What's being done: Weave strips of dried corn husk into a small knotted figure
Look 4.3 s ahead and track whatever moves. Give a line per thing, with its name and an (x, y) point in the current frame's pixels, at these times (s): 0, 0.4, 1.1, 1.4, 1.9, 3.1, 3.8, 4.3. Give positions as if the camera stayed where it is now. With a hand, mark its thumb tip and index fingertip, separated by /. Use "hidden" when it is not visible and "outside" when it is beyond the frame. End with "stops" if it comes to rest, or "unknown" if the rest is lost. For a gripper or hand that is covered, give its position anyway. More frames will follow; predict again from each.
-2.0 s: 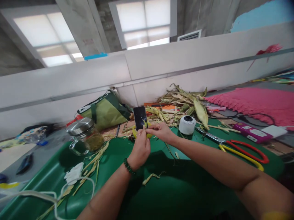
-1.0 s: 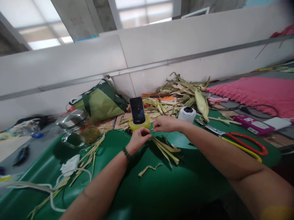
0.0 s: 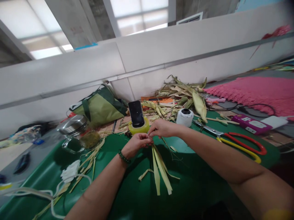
bundle of corn husk strips: (156, 159) (157, 160) (156, 158) (156, 158) (156, 158) (146, 150) (147, 151) (148, 153)
left hand: (156, 140)/(152, 142) (155, 140)/(151, 141) (152, 137)/(148, 138) (153, 138)/(149, 139) (153, 139)/(149, 139) (145, 134)/(145, 138) (143, 133)/(144, 137) (148, 135)/(143, 137)
right hand: (152, 136)/(149, 139) (151, 134)/(151, 138) (156, 139)/(155, 142) (155, 139)/(156, 140) (155, 140)/(155, 142) (149, 135)/(147, 136) (146, 133)/(149, 133) (160, 134)/(161, 137)

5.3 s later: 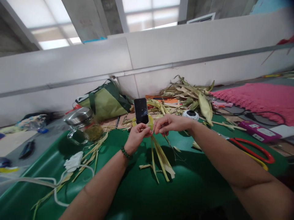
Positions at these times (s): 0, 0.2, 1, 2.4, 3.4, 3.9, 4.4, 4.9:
bundle of corn husk strips: (157, 149) (157, 148) (163, 147) (154, 152) (156, 152) (157, 147) (157, 146) (157, 145)
left hand: (153, 127)/(148, 130) (152, 127)/(148, 130) (150, 125)/(148, 129) (153, 126)/(149, 132) (156, 131)/(154, 137) (151, 128)/(146, 125) unknown
right hand: (158, 135)/(155, 136) (155, 132)/(153, 134) (151, 134)/(149, 131) (148, 129)/(152, 130) (155, 133)/(153, 130) (148, 133)/(147, 133) (151, 128)/(154, 131) (153, 128)/(155, 132)

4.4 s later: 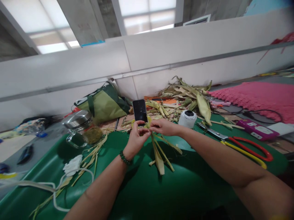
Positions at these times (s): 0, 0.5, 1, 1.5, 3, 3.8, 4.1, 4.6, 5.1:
bundle of corn husk strips: (156, 147) (157, 146) (158, 147) (155, 146) (152, 143) (149, 146) (148, 147) (147, 146) (146, 156)
right hand: (150, 129)/(153, 132) (152, 129)/(155, 133) (152, 130)/(154, 133) (152, 130)/(158, 132) (156, 128)/(158, 129) (148, 125)/(150, 128) (151, 123)/(153, 126) (153, 120)/(155, 123) (153, 126)/(155, 128)

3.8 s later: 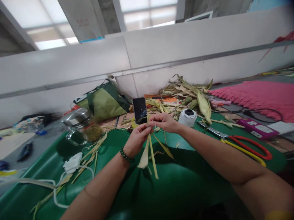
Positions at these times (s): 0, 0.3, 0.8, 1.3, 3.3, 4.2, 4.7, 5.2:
bundle of corn husk strips: (149, 144) (148, 145) (148, 144) (146, 154) (166, 167) (166, 177) (157, 159) (152, 154)
scissors with red and yellow handles: (227, 138) (227, 138) (227, 138) (227, 138) hidden (191, 155) (210, 153) (241, 150)
left hand: (153, 127)/(153, 127) (152, 127)/(150, 124) (153, 127)/(149, 126) (156, 136)/(157, 132) (163, 142)/(161, 146) (164, 145)/(166, 148) (155, 137)/(157, 140) (156, 134)/(154, 135)
right hand: (148, 123)/(150, 126) (151, 122)/(153, 124) (153, 119)/(155, 121) (153, 124)/(156, 127) unknown

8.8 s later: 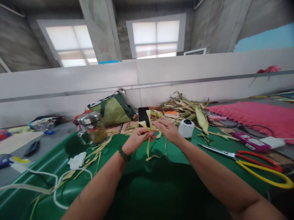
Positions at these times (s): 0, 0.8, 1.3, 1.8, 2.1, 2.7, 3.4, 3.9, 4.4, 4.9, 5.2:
bundle of corn husk strips: (150, 129) (153, 131) (152, 133) (150, 131) (149, 129) (155, 135) (154, 128) (150, 129) (147, 131) (151, 132) (151, 133)
left hand: (157, 133)/(157, 136) (164, 139)/(163, 140) (156, 133)/(152, 137) (151, 127)/(150, 129) (153, 129)/(152, 129) (158, 137)/(156, 139) (156, 130)/(155, 126) (154, 130)/(154, 126) (151, 130)/(153, 130) (159, 141)/(157, 143) (160, 139)/(160, 141)
right hand: (155, 123)/(154, 128) (154, 129)/(155, 131) (154, 133)/(153, 136) (146, 145)/(146, 146) (152, 134)/(151, 136) (151, 133)/(154, 136) (153, 126)/(158, 124) (154, 130)/(153, 128) (162, 121)/(157, 121) (156, 128)/(153, 128) (151, 131)/(155, 133)

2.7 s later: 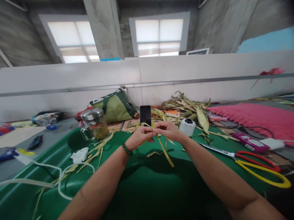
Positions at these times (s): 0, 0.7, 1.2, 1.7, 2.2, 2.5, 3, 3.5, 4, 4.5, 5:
bundle of corn husk strips: (156, 132) (155, 126) (152, 127) (149, 128) (153, 129) (152, 130) (151, 128) (153, 127) (154, 127) (152, 128) (150, 132)
left hand: (160, 135)/(158, 136) (158, 128)/(156, 124) (155, 128)/(155, 124) (153, 127)/(154, 127) (160, 139)/(158, 141) (161, 136)/(161, 139) (155, 129)/(154, 131) (157, 132)/(157, 136) (152, 131)/(151, 127) (156, 132)/(153, 133) (159, 133)/(157, 130)
right hand: (153, 130)/(155, 133) (155, 124)/(159, 122) (155, 127)/(155, 126) (163, 119)/(158, 119) (157, 126)/(154, 126) (153, 128)/(157, 131) (156, 129)/(159, 134) (154, 129)/(157, 131) (162, 119)/(163, 119) (161, 121)/(160, 121) (154, 128)/(156, 132)

